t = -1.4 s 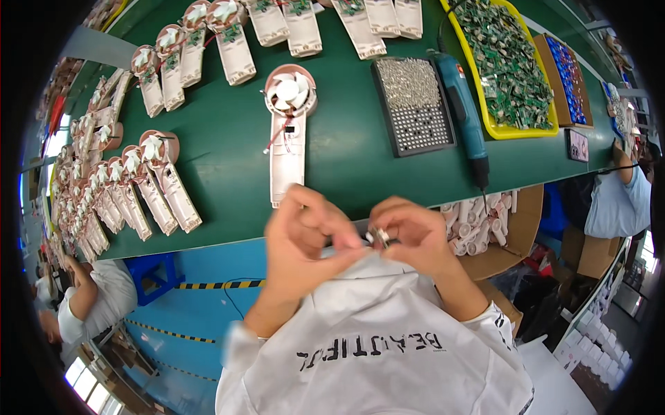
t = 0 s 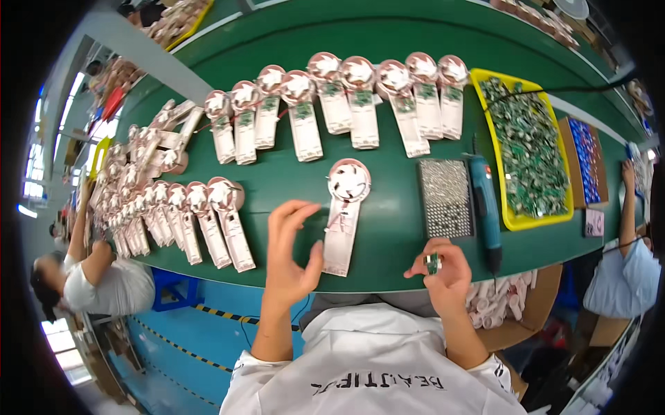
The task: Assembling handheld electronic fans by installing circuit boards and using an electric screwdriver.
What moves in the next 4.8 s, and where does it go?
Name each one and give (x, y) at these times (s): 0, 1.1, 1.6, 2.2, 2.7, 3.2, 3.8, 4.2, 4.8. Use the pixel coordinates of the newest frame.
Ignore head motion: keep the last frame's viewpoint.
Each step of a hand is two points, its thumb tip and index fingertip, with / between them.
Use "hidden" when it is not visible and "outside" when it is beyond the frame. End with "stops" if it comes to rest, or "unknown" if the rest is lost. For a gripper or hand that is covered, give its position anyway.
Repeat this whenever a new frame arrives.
pink handheld fan housing with white blades: (345, 209) (363, 225) (371, 237) (367, 233) (367, 231) (368, 234) (368, 237) (368, 235) (361, 229)
small green circuit board: (432, 264) (371, 234) (384, 254) (373, 252) (371, 248) (371, 249) (370, 254) (368, 253) (357, 239)
left hand: (323, 245)/(321, 211) (339, 233)/(338, 227) (351, 233)/(345, 229) (360, 238)/(353, 231) (359, 241)/(352, 234) (359, 245)/(353, 240) (359, 251)/(352, 244) (358, 249)/(352, 242) (357, 251)/(356, 231)
right hand: (421, 279)/(429, 253) (371, 252)/(372, 222) (383, 262)/(387, 236) (372, 267)/(374, 241) (374, 267)/(382, 237) (374, 252)/(380, 245) (372, 257)/(380, 249) (372, 258)/(380, 252) (365, 237)/(373, 238)

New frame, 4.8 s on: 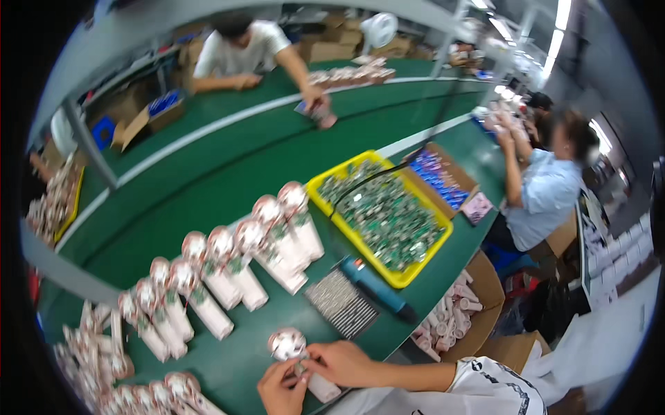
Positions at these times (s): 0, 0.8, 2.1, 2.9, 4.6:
pink handheld fan housing with white blades: (298, 361) (283, 356) (314, 346) (321, 343) (320, 337)
small green circuit board: (301, 367) (290, 365) (320, 349) (329, 348) (328, 341)
teal electric screwdriver: (377, 288) (377, 288) (434, 265) (388, 301) (361, 342)
left hand: (307, 375)/(296, 362) (290, 377)/(284, 362) (322, 359)/(311, 344) (333, 359)/(319, 345) (331, 353)/(318, 340)
right hand: (305, 363)/(312, 359) (363, 346)/(366, 327) (464, 280)/(436, 235) (410, 299)/(383, 299) (381, 346)/(361, 344)

